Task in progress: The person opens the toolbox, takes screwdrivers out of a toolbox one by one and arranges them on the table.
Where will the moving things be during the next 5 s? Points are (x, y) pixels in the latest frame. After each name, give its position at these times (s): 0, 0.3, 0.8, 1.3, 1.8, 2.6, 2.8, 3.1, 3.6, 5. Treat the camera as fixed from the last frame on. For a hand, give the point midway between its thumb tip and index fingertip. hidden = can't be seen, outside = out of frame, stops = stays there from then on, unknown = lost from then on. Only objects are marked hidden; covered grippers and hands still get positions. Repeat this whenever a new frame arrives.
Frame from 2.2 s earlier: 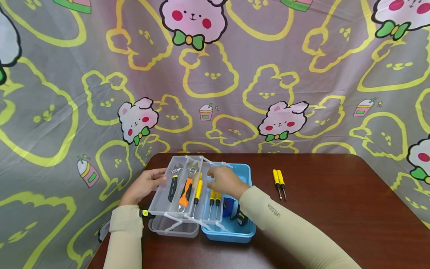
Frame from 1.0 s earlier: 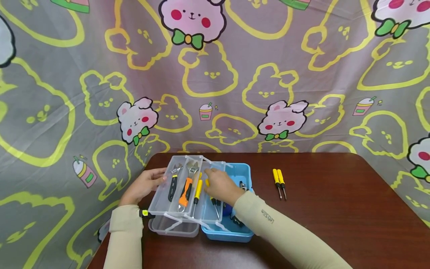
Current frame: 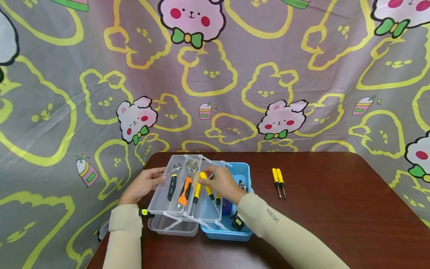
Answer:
yellow-handled screwdriver: (210, 193) (210, 191) (209, 187) (209, 188) (210, 187) (215, 185) (217, 184) (222, 183) (229, 182) (249, 178)
right hand: (199, 178) (199, 175) (201, 168) (201, 171) (203, 168) (208, 167) (210, 166) (215, 165) (222, 165) (244, 161)

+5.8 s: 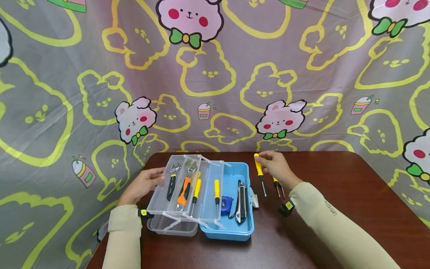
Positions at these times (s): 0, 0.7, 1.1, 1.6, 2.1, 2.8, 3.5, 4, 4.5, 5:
yellow-handled screwdriver: (260, 175) (270, 174) (275, 172) (279, 173) (282, 174) (284, 177) (285, 179) stops
right hand: (256, 157) (266, 157) (271, 156) (275, 156) (278, 158) (281, 162) (282, 165) (283, 168) stops

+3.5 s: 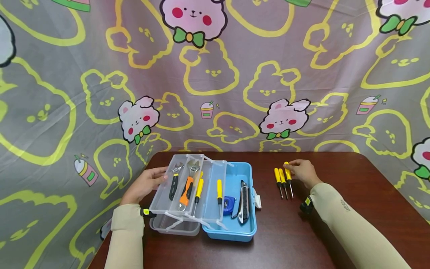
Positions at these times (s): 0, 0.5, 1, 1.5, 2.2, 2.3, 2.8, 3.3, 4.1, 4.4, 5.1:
right hand: (285, 165) (286, 168) (286, 171) (285, 171) (285, 172) (285, 172) (286, 172) (287, 168) (276, 161) (271, 159) (258, 156)

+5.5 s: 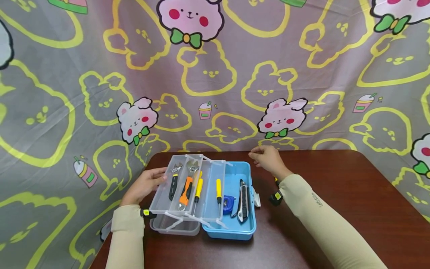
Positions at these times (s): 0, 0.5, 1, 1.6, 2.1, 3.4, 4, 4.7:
right hand: (250, 154) (241, 153) (230, 158) (218, 161) (210, 164) (199, 179) stops

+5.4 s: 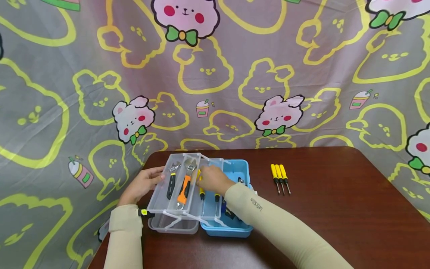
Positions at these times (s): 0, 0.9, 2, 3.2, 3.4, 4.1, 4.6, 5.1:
yellow-handled screwdriver: (202, 193) (207, 186) (206, 179) (212, 174) (215, 173) (222, 168) (228, 166) (236, 166)
right hand: (198, 178) (202, 170) (202, 163) (209, 157) (212, 156) (219, 152) (225, 150) (234, 149)

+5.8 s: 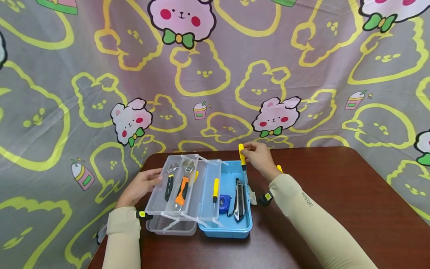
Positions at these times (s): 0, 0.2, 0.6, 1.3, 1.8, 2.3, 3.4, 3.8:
yellow-handled screwdriver: (243, 164) (247, 164) (253, 163) (262, 164) (269, 166) (275, 166) (284, 168) (284, 168)
right hand: (241, 149) (245, 149) (251, 148) (261, 148) (268, 150) (274, 151) (283, 152) (284, 154)

